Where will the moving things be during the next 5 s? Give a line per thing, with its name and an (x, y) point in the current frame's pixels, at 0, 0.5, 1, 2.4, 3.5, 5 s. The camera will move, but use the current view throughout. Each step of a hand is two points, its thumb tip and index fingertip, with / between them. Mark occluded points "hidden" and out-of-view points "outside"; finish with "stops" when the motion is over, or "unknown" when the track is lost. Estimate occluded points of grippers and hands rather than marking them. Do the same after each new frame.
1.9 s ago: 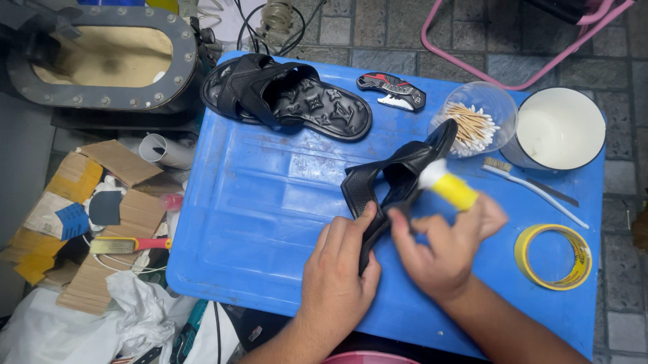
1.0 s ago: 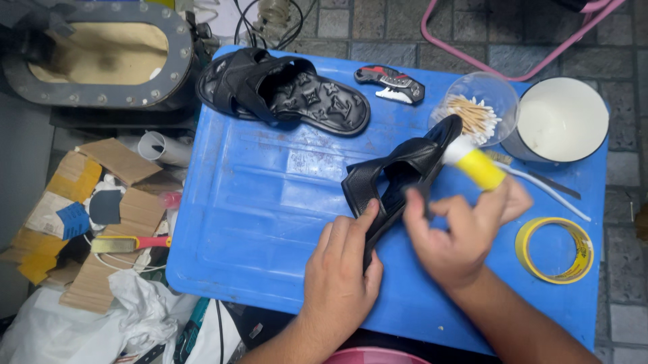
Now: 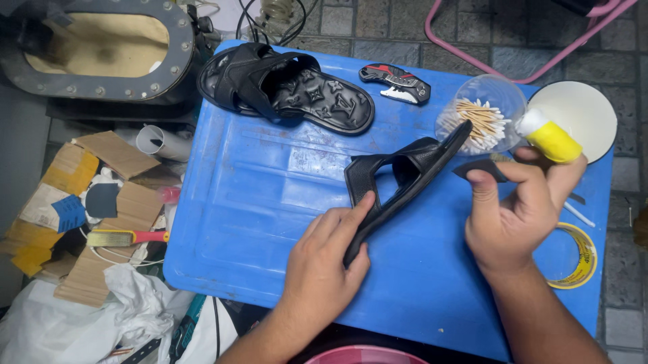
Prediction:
small dark sandpaper piece: (479, 169) (445, 185) (434, 195) (456, 214) (431, 198) (432, 199)
left hand: (364, 248)/(371, 191) (353, 241)/(369, 190) (379, 234)/(368, 200) (378, 238)/(365, 204) stops
right hand: (462, 170)/(488, 172) (433, 193)/(457, 187) (423, 202)/(437, 195) (449, 218)/(451, 214) (415, 193)/(428, 202) (413, 200)/(424, 205)

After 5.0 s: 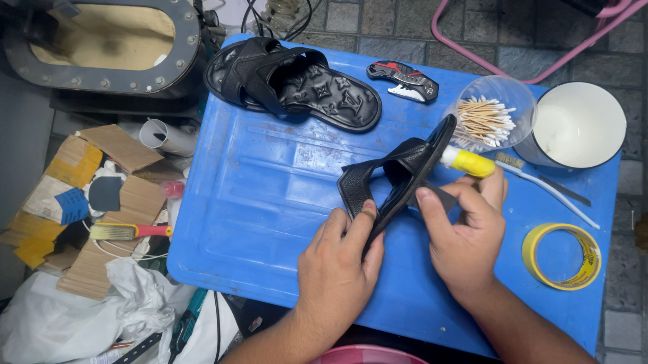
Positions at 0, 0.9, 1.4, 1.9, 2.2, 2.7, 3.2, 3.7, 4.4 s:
small dark sandpaper piece: (435, 198) (436, 196) (418, 216) (436, 186) (432, 195) (419, 217) (420, 209) (398, 230) (475, 190)
left hand: (381, 239)/(371, 204) (382, 239)/(371, 204) (382, 239)/(373, 205) (380, 239)/(379, 200) (381, 240)/(381, 199) (383, 242)/(385, 200) (383, 242)/(382, 198) (384, 240)/(385, 196) (365, 230)/(374, 190)
right hand: (416, 199)/(428, 204) (414, 194)/(430, 204) (406, 203)/(422, 209) (412, 191)/(429, 200) (413, 196)/(429, 200) (408, 205)/(424, 211) (401, 206)/(418, 216) (391, 218)/(408, 226) (471, 183)/(483, 176)

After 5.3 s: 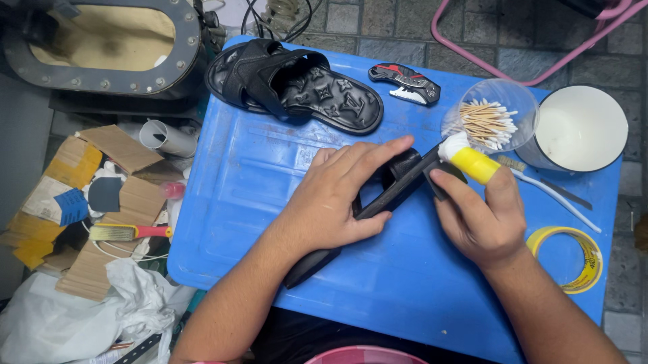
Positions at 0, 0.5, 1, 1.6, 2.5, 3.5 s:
small dark sandpaper piece: (446, 178) (440, 172) (429, 186) (423, 185) (425, 192) (439, 182)
left hand: (382, 224)/(402, 144) (381, 221)/(406, 147) (384, 222)/(409, 147) (383, 221)/(407, 147) (387, 224)/(413, 151) (385, 224)/(410, 152)
right hand: (439, 180)/(440, 168) (433, 183)/(430, 171) (417, 192)/(417, 179) (427, 197)/(408, 183) (422, 200)/(408, 185) (427, 195)/(422, 178)

